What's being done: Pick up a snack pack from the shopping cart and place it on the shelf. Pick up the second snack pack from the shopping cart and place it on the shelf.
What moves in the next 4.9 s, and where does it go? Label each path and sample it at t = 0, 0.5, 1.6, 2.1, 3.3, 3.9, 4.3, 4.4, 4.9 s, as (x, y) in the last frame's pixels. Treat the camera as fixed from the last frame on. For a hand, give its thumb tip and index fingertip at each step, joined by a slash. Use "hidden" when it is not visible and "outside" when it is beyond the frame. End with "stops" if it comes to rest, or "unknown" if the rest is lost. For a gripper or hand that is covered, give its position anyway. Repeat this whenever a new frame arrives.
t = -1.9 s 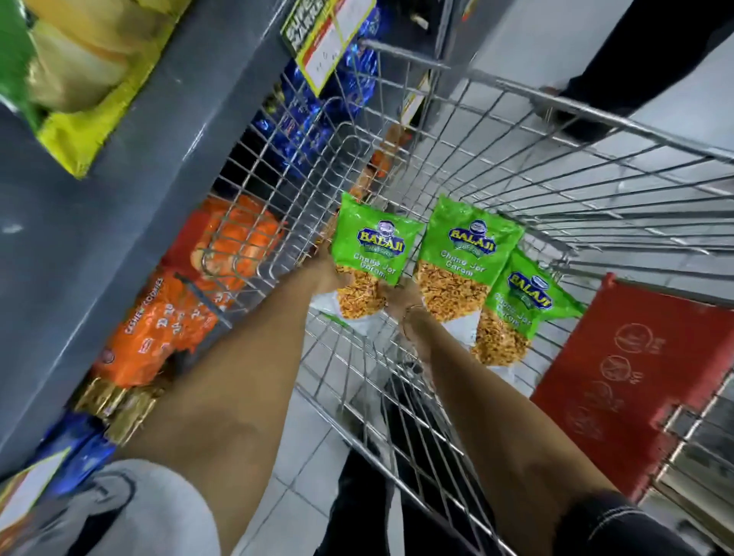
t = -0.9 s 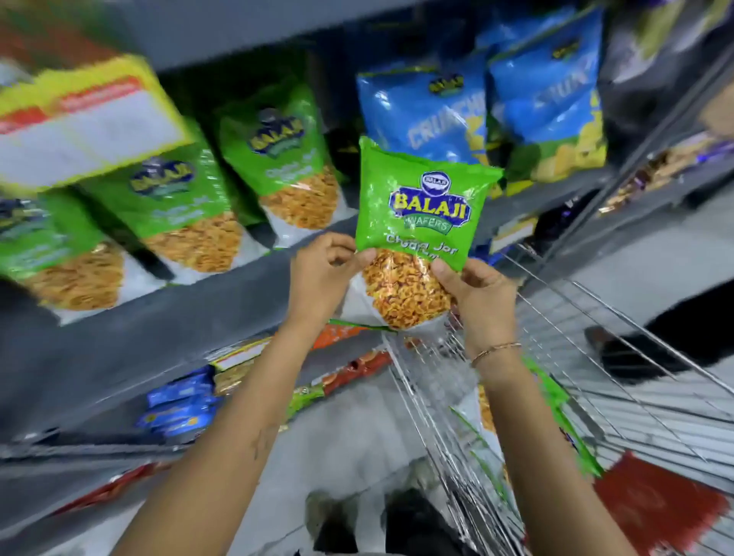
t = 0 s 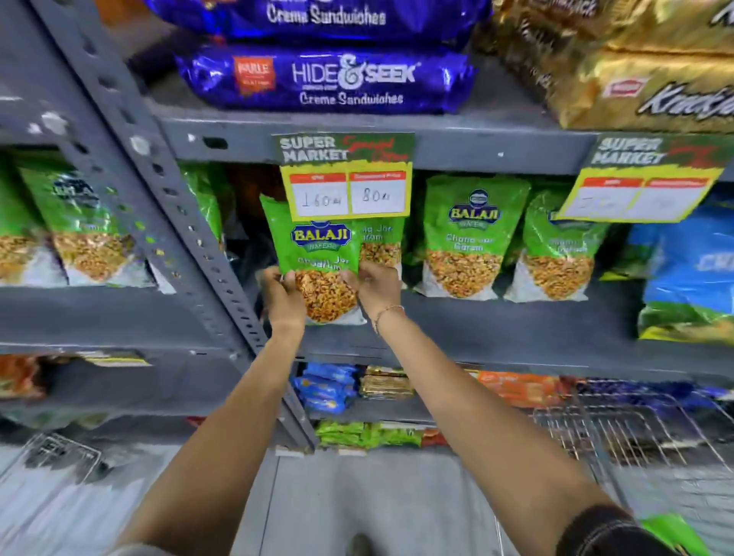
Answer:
green Balaji snack pack: (674, 536) (674, 536) (674, 536) outside outside (440, 258) (417, 259) (418, 260) (416, 255)
left hand: (286, 276)/(284, 278) (288, 271)/(281, 272) (669, 416)/(668, 414) (688, 525)/(680, 528) (691, 379)/(665, 391) (403, 273)/(401, 289) (386, 273)/(383, 293) (387, 274)/(383, 297) (384, 268)/(378, 291)
right hand: (339, 270)/(350, 287) (336, 267)/(339, 269) (694, 458)/(695, 451) outside outside (463, 281)/(478, 295) (438, 276)/(440, 282) (439, 277)/(441, 283) (436, 270)/(441, 276)

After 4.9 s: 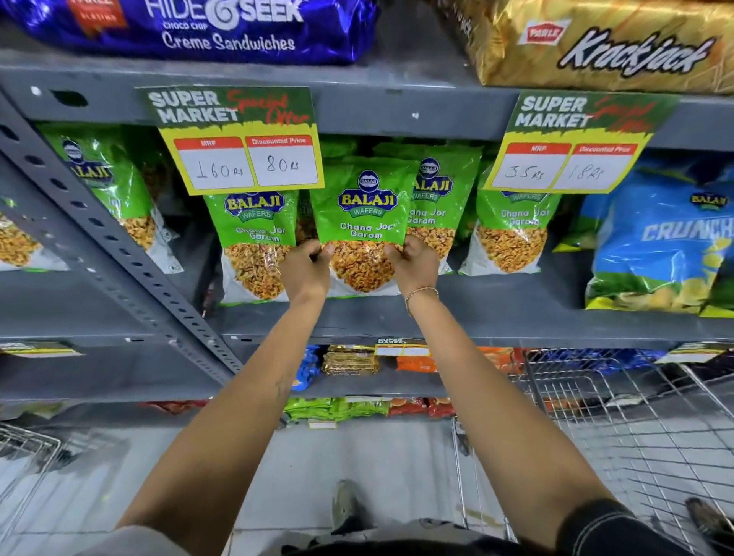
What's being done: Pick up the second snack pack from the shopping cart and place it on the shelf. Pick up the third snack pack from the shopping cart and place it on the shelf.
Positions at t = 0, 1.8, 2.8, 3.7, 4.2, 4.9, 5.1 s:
green Balaji snack pack: hidden outside (713, 474) (482, 253) stops
left hand: (331, 244)/(325, 269) (610, 531)/(619, 535) (663, 442)/(657, 445) (452, 245)/(448, 268) (479, 234)/(461, 256) (461, 254)/(452, 271) (462, 250)/(441, 251)
right hand: (386, 246)/(389, 252) outside (707, 499)/(730, 505) (499, 268)/(507, 261) (502, 261)/(503, 259) (496, 259)/(498, 254) (501, 255)/(504, 253)

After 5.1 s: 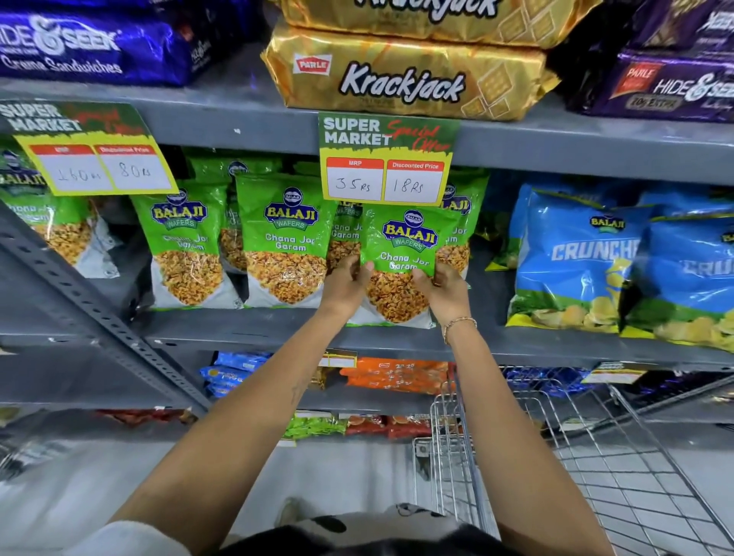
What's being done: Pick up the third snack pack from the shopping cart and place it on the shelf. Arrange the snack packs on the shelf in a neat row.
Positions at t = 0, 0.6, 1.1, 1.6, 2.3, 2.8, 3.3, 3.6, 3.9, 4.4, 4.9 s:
green Balaji snack pack: (287, 242) (287, 242) (287, 242) (287, 242) (287, 242) (287, 242) (287, 242) (289, 240) (302, 243) (344, 252) (345, 251)
green Balaji snack pack: (401, 263) (427, 263) (449, 264) stops
left hand: (373, 263)/(362, 264) (400, 283)/(383, 265) (426, 288)/(412, 272) (426, 235)/(415, 229) (426, 294)/(402, 266) (420, 316)/(398, 288) (262, 275)/(238, 259) (279, 286)/(247, 264) (292, 289)/(261, 268) (332, 299)/(308, 284) (335, 300)/(314, 281)
right hand: (411, 268)/(421, 268) (446, 282)/(449, 277) (466, 279)/(469, 280) (464, 265)/(479, 247) (457, 297)/(480, 274) (445, 305)/(476, 285) (314, 296)/(330, 277) (302, 289)/(321, 281) (321, 294)/(334, 295) (360, 297)/(372, 293) (367, 298)/(380, 288)

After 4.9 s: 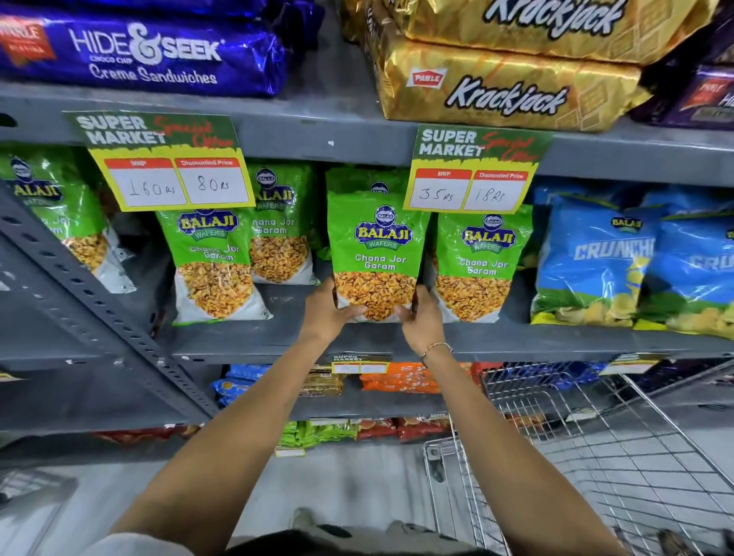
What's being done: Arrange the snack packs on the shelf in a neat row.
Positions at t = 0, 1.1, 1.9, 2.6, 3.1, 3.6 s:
green Balaji snack pack: (213, 259) (215, 253) (266, 263) (264, 262) (264, 261) (270, 256)
left hand: (369, 307)/(344, 288) (182, 280)/(148, 278) (234, 277)/(230, 284) (244, 248)/(217, 232) (234, 228)/(224, 231) (261, 311)/(242, 292)
right hand: (400, 303)/(410, 293) (230, 309)/(259, 274) (276, 311)/(299, 281) (272, 271)/(289, 262) (281, 252)/(301, 241) (274, 316)/(309, 280)

